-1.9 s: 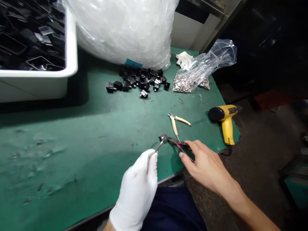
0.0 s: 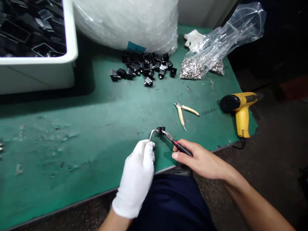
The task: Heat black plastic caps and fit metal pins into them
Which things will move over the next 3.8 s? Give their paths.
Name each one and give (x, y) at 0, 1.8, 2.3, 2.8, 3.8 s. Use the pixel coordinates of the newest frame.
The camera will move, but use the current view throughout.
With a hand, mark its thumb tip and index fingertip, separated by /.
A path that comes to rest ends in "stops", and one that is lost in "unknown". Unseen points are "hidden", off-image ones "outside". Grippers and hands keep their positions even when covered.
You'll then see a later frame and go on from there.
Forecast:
red and black handled pliers: (176, 144) (166, 177) (171, 177) (176, 180) (172, 156)
metal hex key: (151, 135) (142, 162) (144, 164) (145, 167) (141, 141)
black plastic cap: (161, 132) (144, 162) (145, 168) (146, 179) (132, 162)
left hand: (151, 144)/(154, 151) (142, 170)/(140, 189) unknown
right hand: (175, 154)/(176, 156) (167, 205)/(162, 196) (178, 197)/(170, 193) (186, 192)/(177, 192) (180, 167)/(172, 162)

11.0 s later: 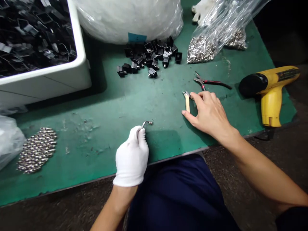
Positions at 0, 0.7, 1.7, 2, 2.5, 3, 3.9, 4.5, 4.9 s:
red and black handled pliers: (205, 83) (205, 83) (202, 82) (197, 92) (151, 151) (143, 149) (148, 135) (147, 137) (150, 137)
metal hex key: (143, 125) (149, 127) (153, 96) (152, 100) stops
cream handled cutters: (188, 102) (182, 122) (216, 72) stops
left hand: (143, 132)/(140, 129) (145, 133)/(144, 133) (149, 106)/(147, 101) (165, 143)/(164, 136) (137, 162)/(156, 192) (135, 162)/(146, 184) (155, 147)/(149, 156) (149, 149)/(145, 154) (153, 147)/(149, 140)
right hand: (185, 112)/(191, 95) (182, 128)/(175, 118) (201, 89)/(204, 85) (198, 96)/(197, 93) (159, 145)/(145, 147) (157, 151)/(150, 145) (174, 141)/(170, 135) (175, 140)/(170, 135) (176, 141)/(171, 135)

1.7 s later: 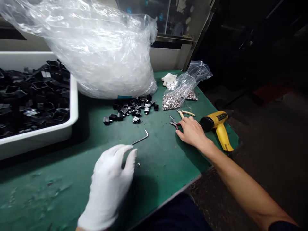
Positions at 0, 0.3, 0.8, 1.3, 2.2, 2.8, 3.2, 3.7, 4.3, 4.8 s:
red and black handled pliers: (177, 125) (175, 135) (141, 206) (132, 205) (135, 185) (134, 189) (138, 187) (128, 191) (119, 192) (105, 194)
yellow heat gun: (217, 123) (217, 123) (217, 123) (217, 123) (217, 123) (217, 123) (217, 123) (219, 123) (218, 157) (184, 174)
small metal insert: (138, 165) (138, 165) (138, 165) (138, 165) (138, 165) (139, 168) (138, 165) (132, 164) (128, 165) (110, 166)
left hand: (137, 154)/(135, 150) (154, 192)/(152, 182) (126, 225)/outside (123, 226)/outside (143, 199)/(137, 213) (137, 204)/(132, 212) (142, 199)/(137, 191) (129, 194)/(136, 187) (121, 199)/(123, 189) (105, 199)/(116, 192)
right hand: (178, 131)/(179, 127) (176, 137)/(175, 135) (148, 195)/(134, 202) (146, 204)/(139, 197) (162, 186)/(158, 179) (163, 185)/(158, 180) (164, 185)/(159, 180) (213, 137)/(225, 132) (218, 177)/(211, 171) (188, 195)/(180, 193)

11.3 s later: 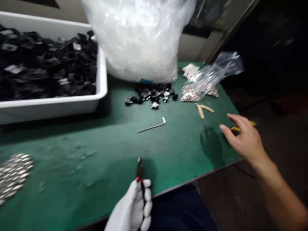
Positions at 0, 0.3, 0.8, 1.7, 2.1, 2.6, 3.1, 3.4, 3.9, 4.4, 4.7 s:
cream handled cutters: (203, 110) (201, 111) (159, 172) (149, 176) (148, 176) (148, 175) (147, 175) (147, 176) (148, 176) (148, 178) (146, 176)
right hand: (222, 128)/(230, 114) (196, 117)/(201, 109) (163, 174)/(162, 178) (145, 180)/(154, 185) (144, 181)/(153, 186) (145, 180)/(154, 186) (144, 180)/(155, 193) (145, 179)/(154, 194) (146, 179)/(155, 192) (146, 182)/(157, 194) (145, 179)/(158, 189)

